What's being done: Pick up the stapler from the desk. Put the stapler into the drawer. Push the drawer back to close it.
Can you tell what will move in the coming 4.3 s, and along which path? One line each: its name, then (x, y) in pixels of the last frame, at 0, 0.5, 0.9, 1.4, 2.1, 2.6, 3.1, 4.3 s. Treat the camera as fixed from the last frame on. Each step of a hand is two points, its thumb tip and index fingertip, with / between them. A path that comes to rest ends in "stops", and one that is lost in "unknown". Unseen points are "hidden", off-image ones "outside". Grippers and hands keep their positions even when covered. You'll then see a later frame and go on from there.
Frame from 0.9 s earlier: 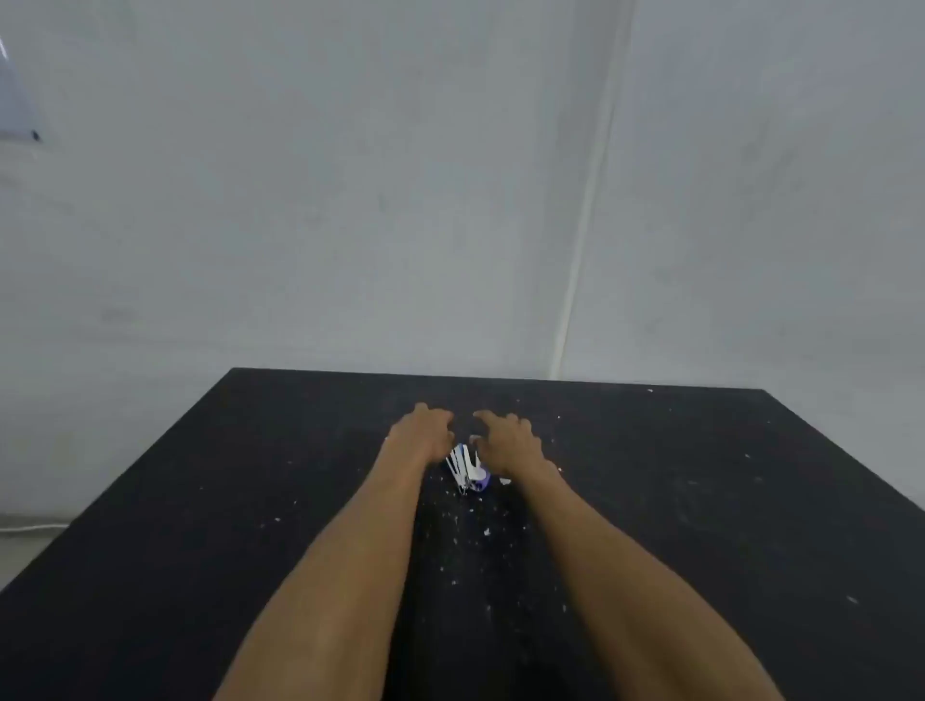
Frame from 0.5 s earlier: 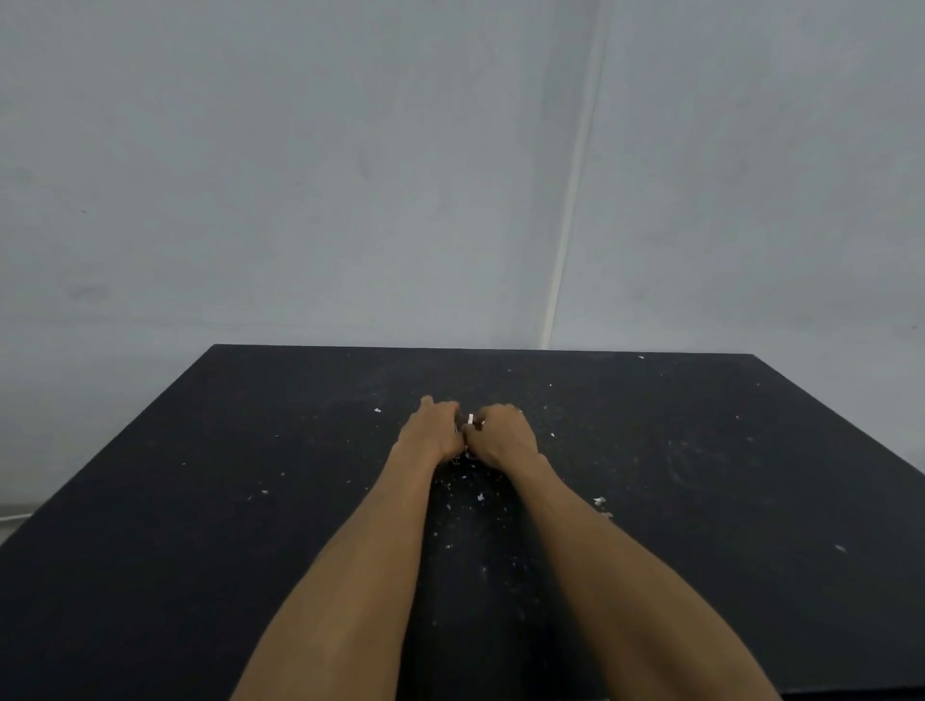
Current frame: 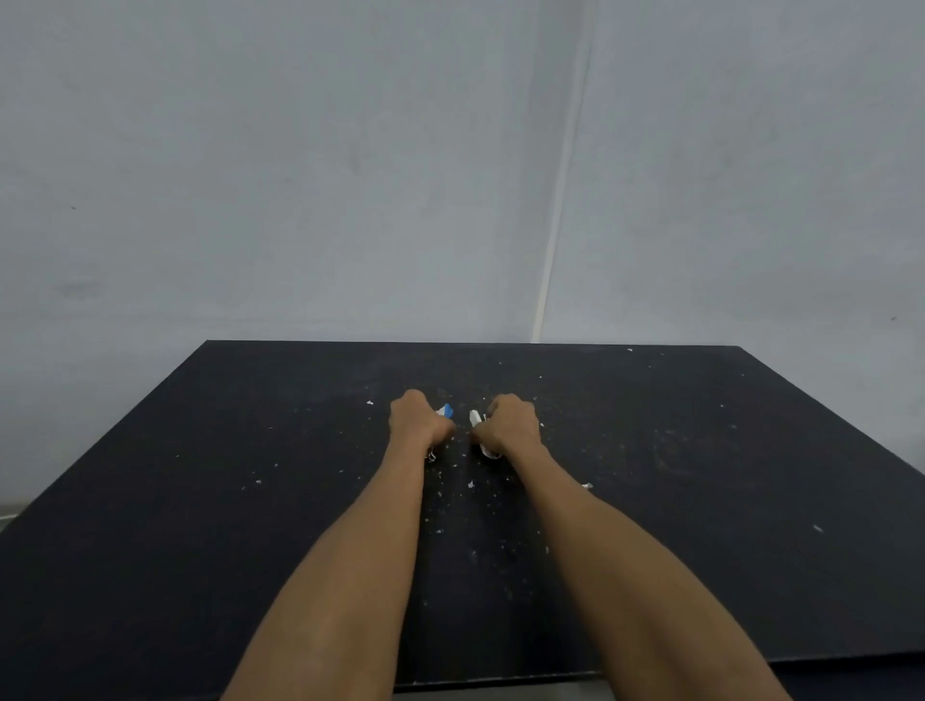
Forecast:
light blue stapler: (441, 421) (594, 422) (797, 477) (911, 547) (906, 558) (900, 659) outside hidden
white and dark blue stapler: (481, 432) (663, 431) outside outside outside outside outside hidden
black desk drawer: (853, 681) (853, 681) (853, 681) (853, 681) (853, 681) outside outside outside
left hand: (454, 430)/(433, 422) (592, 403)/(598, 423) (799, 468)/(800, 491) (908, 541)/(895, 552) (900, 551)/(891, 573) outside outside (811, 574)/(778, 516)
right hand: (472, 429)/(486, 431) (635, 429)/(643, 441) (907, 550)/(912, 557) outside outside outside outside outside

